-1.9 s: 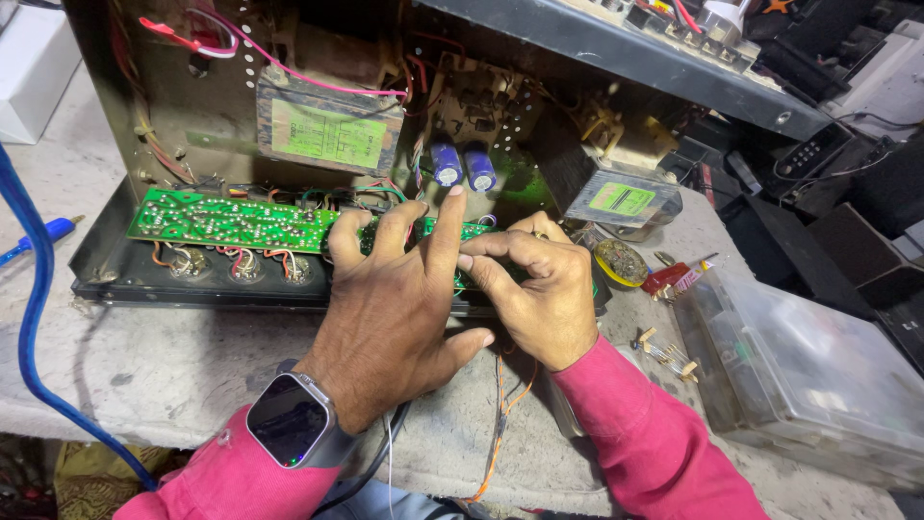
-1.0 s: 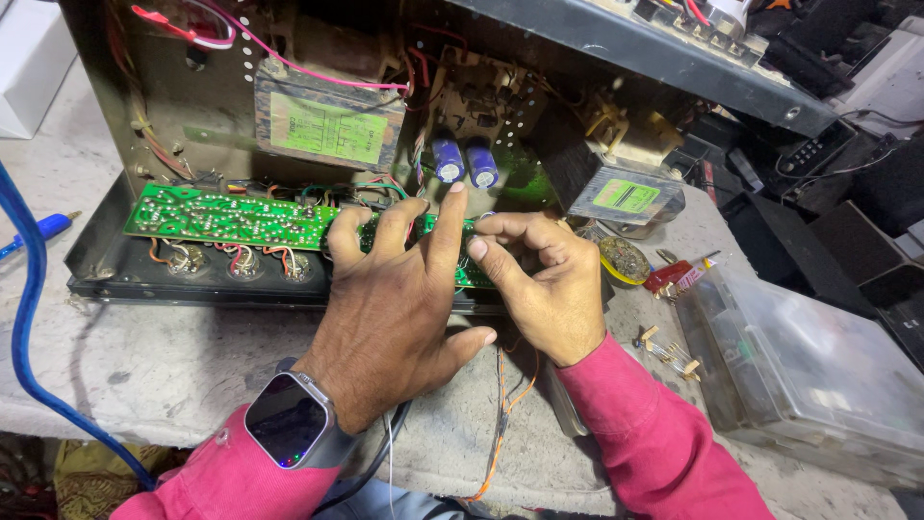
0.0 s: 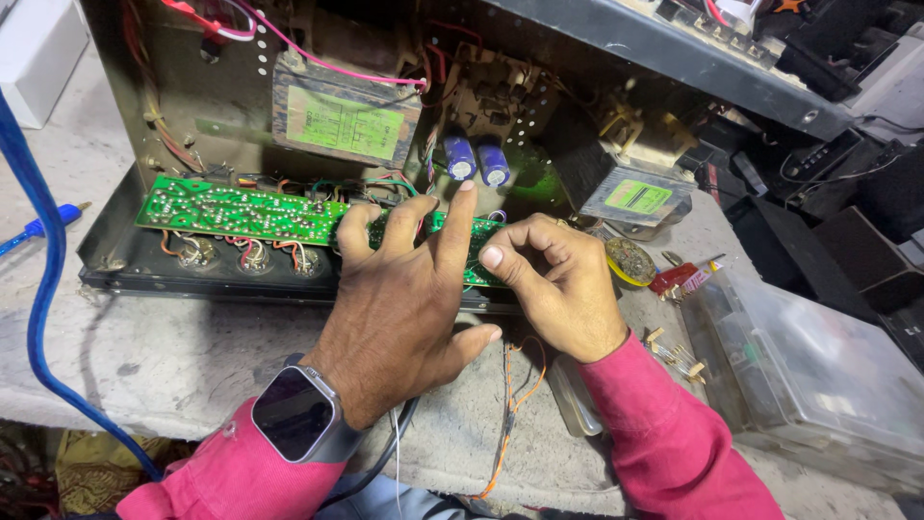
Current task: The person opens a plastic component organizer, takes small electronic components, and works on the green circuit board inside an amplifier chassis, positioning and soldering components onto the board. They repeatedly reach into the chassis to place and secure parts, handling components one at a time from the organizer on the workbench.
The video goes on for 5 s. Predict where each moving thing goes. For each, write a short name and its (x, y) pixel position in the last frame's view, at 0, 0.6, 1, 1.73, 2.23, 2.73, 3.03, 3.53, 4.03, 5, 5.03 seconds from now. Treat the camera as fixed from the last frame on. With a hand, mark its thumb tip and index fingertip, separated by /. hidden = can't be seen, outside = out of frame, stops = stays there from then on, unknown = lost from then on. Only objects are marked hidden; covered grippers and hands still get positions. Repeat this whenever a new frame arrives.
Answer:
right hand: (490, 255)/(493, 252) (480, 269)/(492, 267) (487, 277)/(495, 271) stops

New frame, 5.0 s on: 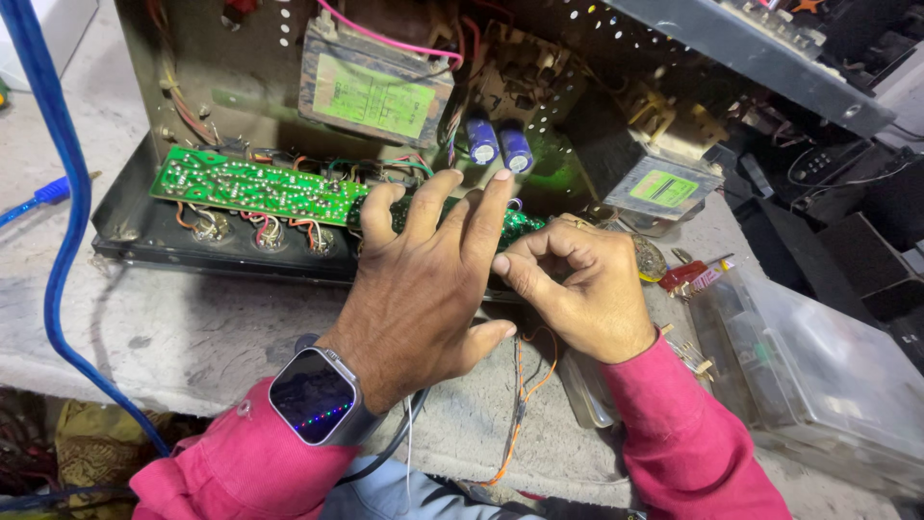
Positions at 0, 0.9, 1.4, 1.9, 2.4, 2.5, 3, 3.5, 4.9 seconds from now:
left hand: (509, 334)/(496, 171) (500, 322)/(479, 156) (497, 326)/(480, 158) (501, 327)/(487, 163) (500, 330)/(492, 167) (504, 331)/(494, 164) (506, 332)/(489, 166) (506, 335)/(482, 162) (502, 333)/(481, 162)
right hand: (503, 263)/(511, 262) (509, 260)/(521, 253) (507, 259)/(517, 251) (509, 259)/(519, 249) (508, 260)/(520, 249) (509, 261)/(519, 249) (518, 254)/(528, 246) (512, 255)/(521, 247) (508, 260)/(517, 253)

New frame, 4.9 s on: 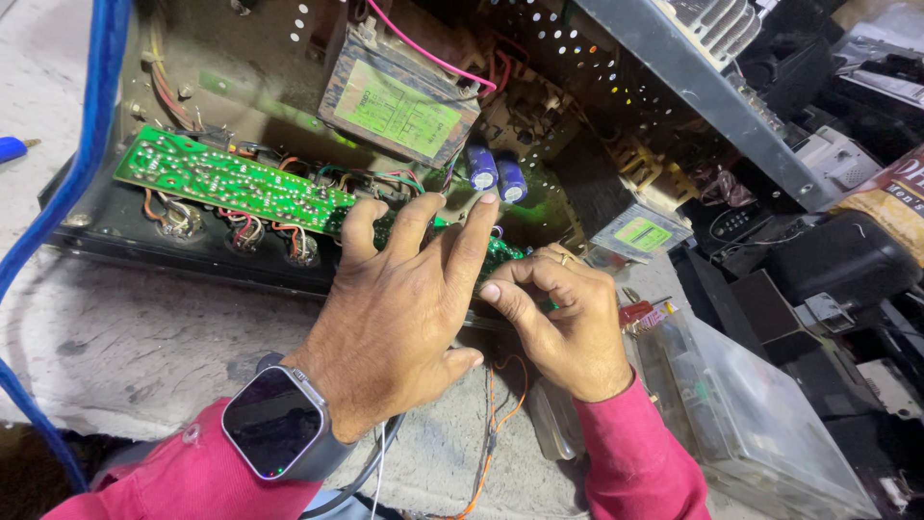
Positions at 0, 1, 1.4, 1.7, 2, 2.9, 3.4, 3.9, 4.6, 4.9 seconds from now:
thin white wire: (381, 462) (381, 462) (381, 462) (381, 462) (381, 462) (381, 462) (381, 462) (381, 462) (398, 434) (399, 415)
left hand: (477, 361)/(482, 194) (474, 359)/(481, 197) (475, 362)/(481, 198) (486, 363)/(495, 197) (479, 361)/(497, 200) (484, 361)/(498, 199) (483, 367)/(498, 202) (511, 382)/(502, 199) (483, 284)/(450, 190) (478, 278)/(446, 187)
right hand: (489, 289)/(497, 283) (488, 292)/(497, 285) (487, 287)/(494, 283) (486, 290)/(495, 283) (488, 290)/(499, 282) (488, 289)/(497, 279) (487, 289)/(498, 278) (486, 288)/(496, 281) (482, 291)/(495, 289) (620, 353)/(629, 344)

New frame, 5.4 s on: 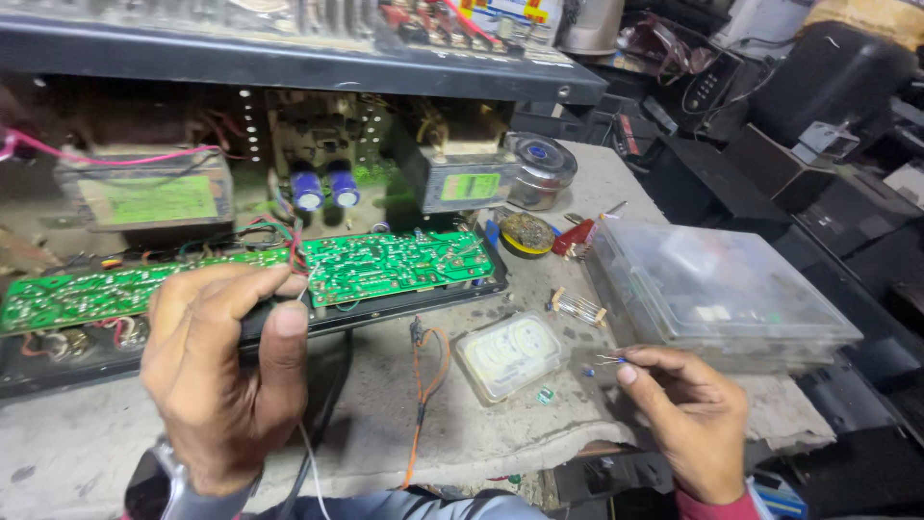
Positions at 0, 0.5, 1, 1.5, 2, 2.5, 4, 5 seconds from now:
clear plastic organizer lid: (719, 282) (719, 282) (719, 282) (719, 282) (774, 200) (797, 241) (724, 285) (724, 285)
small blue component with long leads: (618, 360) (596, 394) (683, 408) (878, 403) hidden hidden hidden hidden
small blue and white trimmer: (588, 373) (588, 373) (588, 373) (588, 373) (588, 373) (588, 373) (650, 398) (584, 426)
thin white wire: (303, 430) (287, 366) stops
left hand: (306, 298)/(280, 268) (507, 423)/(502, 369) (555, 404)/(557, 348) (703, 373)/(719, 345) (760, 186)/(752, 176) (756, 247)/(741, 233) (650, 386)/(654, 364) (575, 434)/(570, 419)
right hand: (626, 372)/(629, 350) (603, 401)/(605, 386) (684, 419)/(699, 405) (882, 420)/(893, 414) (681, 260)/(685, 255) (722, 312)/(724, 298) (655, 407)/(645, 396) (590, 430)/(576, 425)

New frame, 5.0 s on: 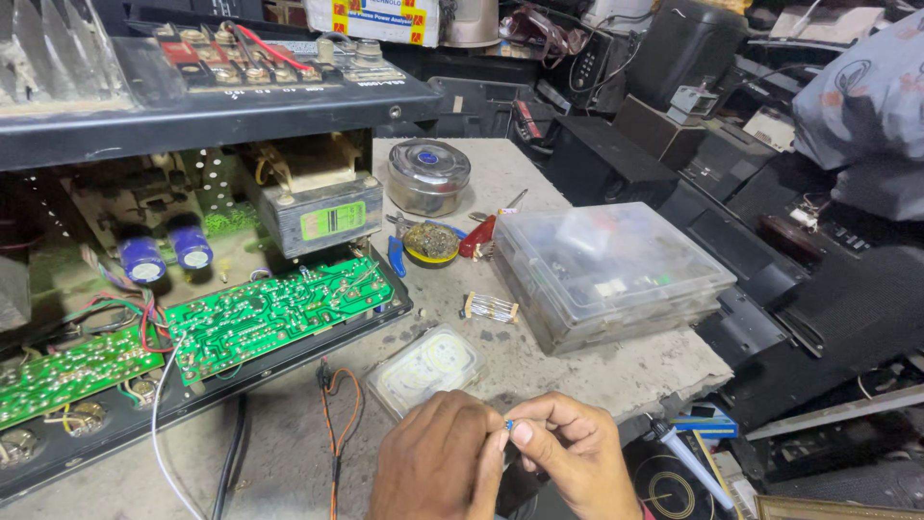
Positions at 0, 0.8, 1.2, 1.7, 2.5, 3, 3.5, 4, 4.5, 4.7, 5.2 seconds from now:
small blue and white trimmer: (510, 426) (442, 421) (434, 417) (446, 415) (458, 417) (449, 430) (441, 432) (432, 416) (429, 416) (428, 409) hidden
left hand: (500, 438)/(491, 425) (432, 424)/(439, 426) (422, 422)/(432, 422) (432, 426)/(443, 422) (428, 441)/(428, 413) (418, 455)/(432, 420) (418, 451)/(426, 416) (417, 431)/(414, 413) (421, 430)/(412, 408) (416, 421)/(394, 399) (431, 420)/(399, 387)
right hand: (521, 425)/(509, 423) (453, 431)/(443, 411) (446, 430)/(439, 409) (459, 425)/(454, 407) (473, 415)/(459, 408) (460, 424)/(449, 424) (451, 427)/(444, 430) (452, 414)/(443, 406) (447, 414)/(433, 406) (448, 409)/(439, 399) (472, 235)/(456, 218)

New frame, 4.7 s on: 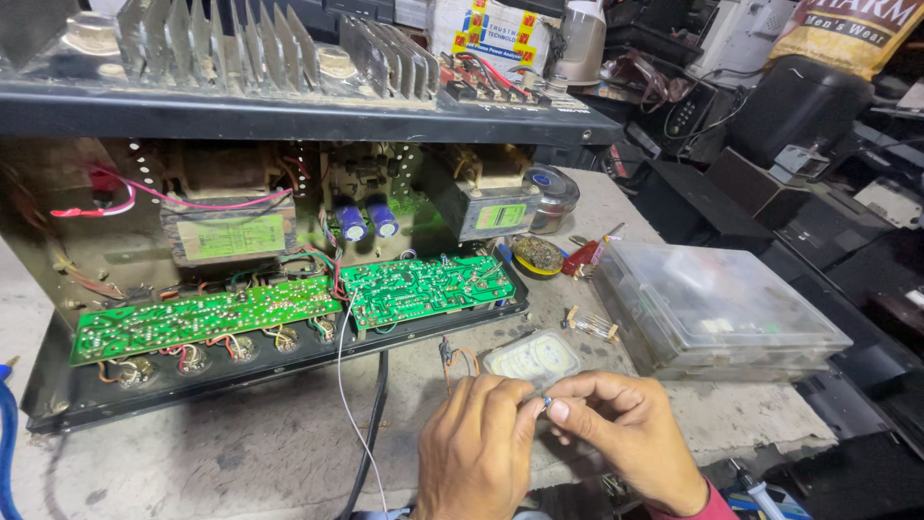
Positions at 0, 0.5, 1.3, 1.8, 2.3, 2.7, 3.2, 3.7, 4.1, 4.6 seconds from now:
small blue and white trimmer: (547, 402) hidden hidden hidden (475, 311) (401, 304) (392, 300) (392, 301) stops
thin white wire: (346, 403) (346, 403) (346, 403) (346, 403) (346, 403) (366, 314) (346, 299) stops
left hand: (537, 410)/(524, 385) (536, 417)/(514, 380) (531, 413)/(510, 377) (531, 413)/(509, 372) (525, 408)/(505, 392) (370, 325)/(356, 318) (338, 318)/(320, 314) (341, 322)/(327, 319) stops
right hand: (557, 409)/(546, 399) (578, 258)/(565, 240) (542, 242)/(537, 234) (550, 228)/(556, 224) (490, 311)/(489, 304) (406, 305)/(411, 297) (396, 302)/(397, 294) (398, 301)/(394, 293) (398, 302)/(396, 295) (398, 308)/(388, 300)

